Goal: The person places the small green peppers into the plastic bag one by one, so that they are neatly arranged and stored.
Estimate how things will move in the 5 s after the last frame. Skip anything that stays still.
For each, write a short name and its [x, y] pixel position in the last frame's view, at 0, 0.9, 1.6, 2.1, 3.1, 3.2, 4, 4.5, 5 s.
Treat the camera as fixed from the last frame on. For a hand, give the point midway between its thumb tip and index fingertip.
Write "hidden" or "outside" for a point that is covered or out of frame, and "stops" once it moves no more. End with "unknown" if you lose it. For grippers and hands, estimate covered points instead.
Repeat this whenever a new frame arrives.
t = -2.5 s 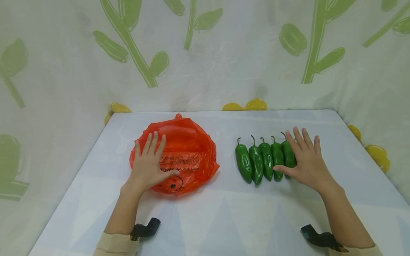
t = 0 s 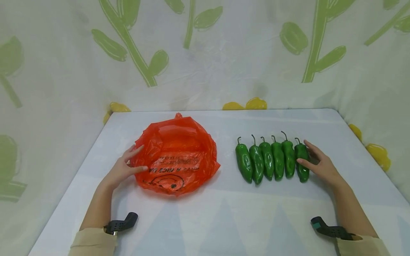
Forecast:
small green pepper: [302, 161] [307, 154] [307, 148] [299, 142] [265, 134] [262, 133] [227, 128] [200, 131] [179, 140]
left hand: [143, 156] [144, 162] [142, 164] stops
right hand: [302, 150] [302, 151] [306, 147] [296, 142] [264, 134] [261, 134] [225, 130] [196, 134] [175, 141]

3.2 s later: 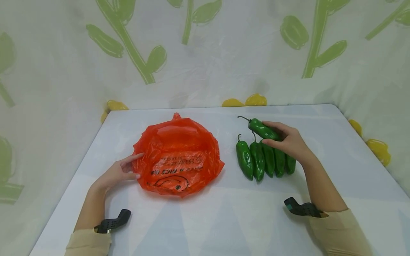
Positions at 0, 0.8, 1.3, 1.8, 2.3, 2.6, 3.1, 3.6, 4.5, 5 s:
small green pepper: [265, 131] [230, 127] [202, 130] [181, 139] [180, 141] [182, 140] [183, 141] [183, 143] [188, 143] [188, 143]
right hand: [262, 131] [226, 129] [198, 133] [176, 140] [175, 142] [180, 139] [181, 140] [177, 141] [178, 154] [188, 158]

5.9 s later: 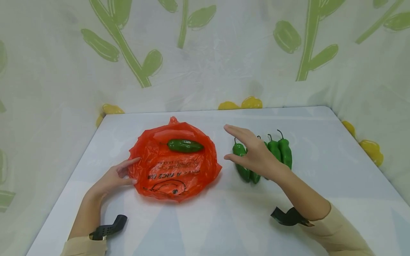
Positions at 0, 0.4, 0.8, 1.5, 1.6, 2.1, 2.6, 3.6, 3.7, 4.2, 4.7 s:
right hand: [224, 145] [243, 145] [256, 147] [278, 149] [279, 149] [281, 146] [285, 147] [289, 149] [290, 149] [293, 146] [288, 145]

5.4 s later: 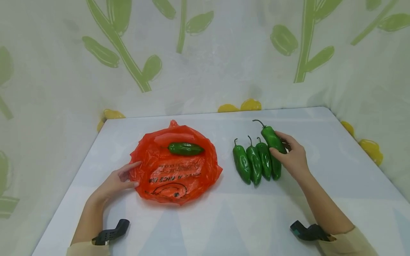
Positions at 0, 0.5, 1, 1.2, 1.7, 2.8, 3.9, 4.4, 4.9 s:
small green pepper: [274, 142] [257, 139] [241, 139] [234, 138] [213, 141] [181, 157] [185, 161] stops
right hand: [273, 141] [255, 137] [239, 138] [232, 138] [209, 142] [177, 159] [177, 160] [186, 162] [201, 162]

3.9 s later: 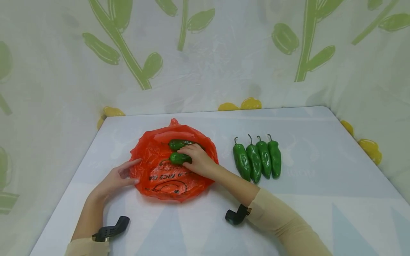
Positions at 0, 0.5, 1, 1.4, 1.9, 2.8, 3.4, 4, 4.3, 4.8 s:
small green pepper: [275, 159] [275, 159] [275, 159] [275, 159] [275, 159] [275, 159] [275, 159] [281, 155] [281, 154] [282, 151]
right hand: [178, 158] [187, 160] [202, 160] [218, 156] [237, 150] [265, 144] [272, 145] [275, 148] stops

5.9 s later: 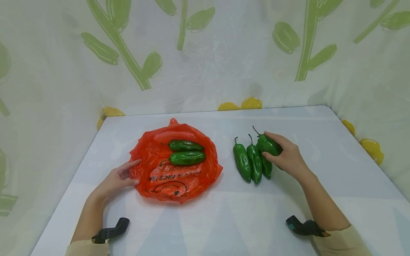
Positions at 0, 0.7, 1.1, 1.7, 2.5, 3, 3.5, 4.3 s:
small green pepper: [270, 146] [251, 145] [238, 144] [211, 150] [173, 168] [177, 173] [179, 167] [180, 167]
right hand: [264, 144] [243, 142] [230, 143] [205, 148] [166, 169] [170, 173] [171, 170] [176, 166]

